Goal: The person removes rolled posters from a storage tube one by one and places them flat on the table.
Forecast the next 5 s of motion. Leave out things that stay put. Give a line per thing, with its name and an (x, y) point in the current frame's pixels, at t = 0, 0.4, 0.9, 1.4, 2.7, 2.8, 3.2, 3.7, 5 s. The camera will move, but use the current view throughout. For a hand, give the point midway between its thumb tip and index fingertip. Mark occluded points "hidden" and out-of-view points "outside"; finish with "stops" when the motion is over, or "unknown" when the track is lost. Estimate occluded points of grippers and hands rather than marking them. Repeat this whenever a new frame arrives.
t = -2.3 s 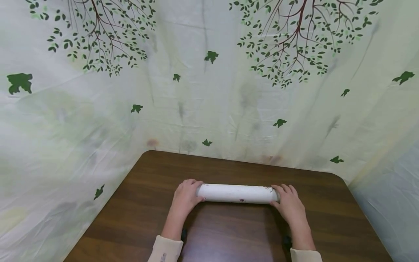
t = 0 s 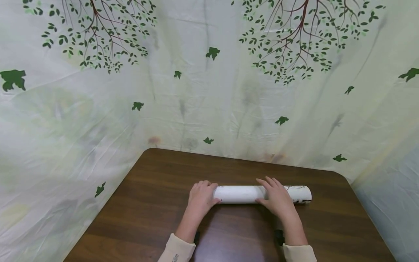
left hand: (213, 193) (215, 194) (217, 195) (217, 194) (205, 186) (202, 185) (201, 189) (201, 191) (200, 194)
right hand: (250, 189) (239, 191) (228, 194) (225, 196) stops

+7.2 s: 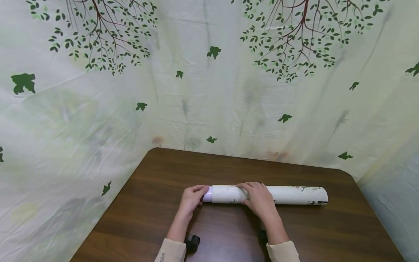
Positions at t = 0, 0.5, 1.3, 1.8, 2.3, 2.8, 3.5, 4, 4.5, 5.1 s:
white patterned storage tube: (270, 195) (269, 195) (275, 195) (280, 196) (284, 195) (288, 195) (293, 197) (296, 198) (303, 199) (317, 203)
glossy pale lavender poster: (208, 194) (207, 194) (208, 194) (209, 195) (210, 195) (211, 194) (211, 196) (211, 197) (213, 197) (218, 197)
left hand: (202, 187) (202, 189) (198, 189) (196, 190) (194, 190) (192, 191) (184, 192) (183, 192) (180, 192) (179, 193)
right hand: (234, 194) (234, 194) (238, 194) (243, 195) (247, 194) (251, 195) (255, 196) (258, 197) (264, 198) (276, 199)

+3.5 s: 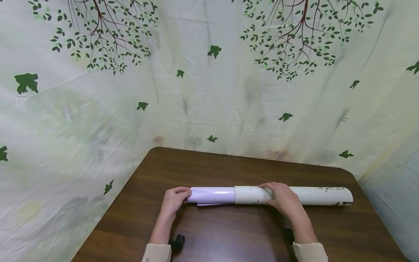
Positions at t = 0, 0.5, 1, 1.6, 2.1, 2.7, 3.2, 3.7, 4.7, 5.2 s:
white patterned storage tube: (293, 196) (296, 197) (304, 198) (317, 201) (334, 206) (348, 213) (345, 211) (347, 212) (346, 216) (344, 213)
glossy pale lavender poster: (211, 195) (212, 196) (214, 195) (219, 195) (224, 195) (224, 195) (225, 195) (226, 196) (225, 200) (225, 200)
right hand: (256, 195) (259, 195) (265, 196) (277, 197) (289, 199) (301, 200) (303, 196) (327, 203) (367, 224) unknown

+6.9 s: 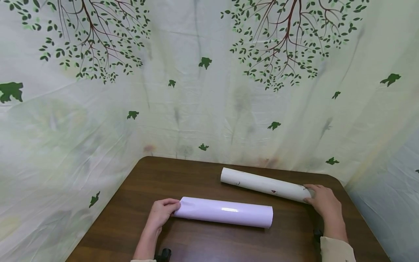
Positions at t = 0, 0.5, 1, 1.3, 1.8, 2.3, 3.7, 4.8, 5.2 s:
white patterned storage tube: (272, 186) (255, 179) (242, 174) (238, 172) (234, 169) stops
glossy pale lavender poster: (224, 212) (224, 212) (225, 213) (225, 213) (225, 213) (226, 213) (235, 211) (238, 205) (238, 205)
left hand: (175, 203) (176, 203) (176, 203) (176, 204) (176, 204) (176, 204) (184, 201) (185, 199) (184, 197)
right hand: (298, 192) (281, 182) (268, 176) (262, 173) (258, 170) (256, 167) (270, 195) (278, 193) (278, 197)

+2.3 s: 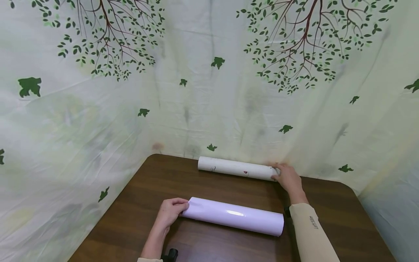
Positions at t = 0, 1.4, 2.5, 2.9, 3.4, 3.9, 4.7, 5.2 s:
glossy pale lavender poster: (233, 216) (242, 215) (246, 209) (246, 208) (243, 206) (241, 208) (242, 224) (243, 224)
left hand: (183, 204) (192, 201) (193, 199) (192, 197) (189, 196) (189, 199) (188, 205) (191, 211)
right hand: (265, 171) (280, 200) (288, 199) (288, 203) (286, 211) (289, 217) (287, 209) (287, 205)

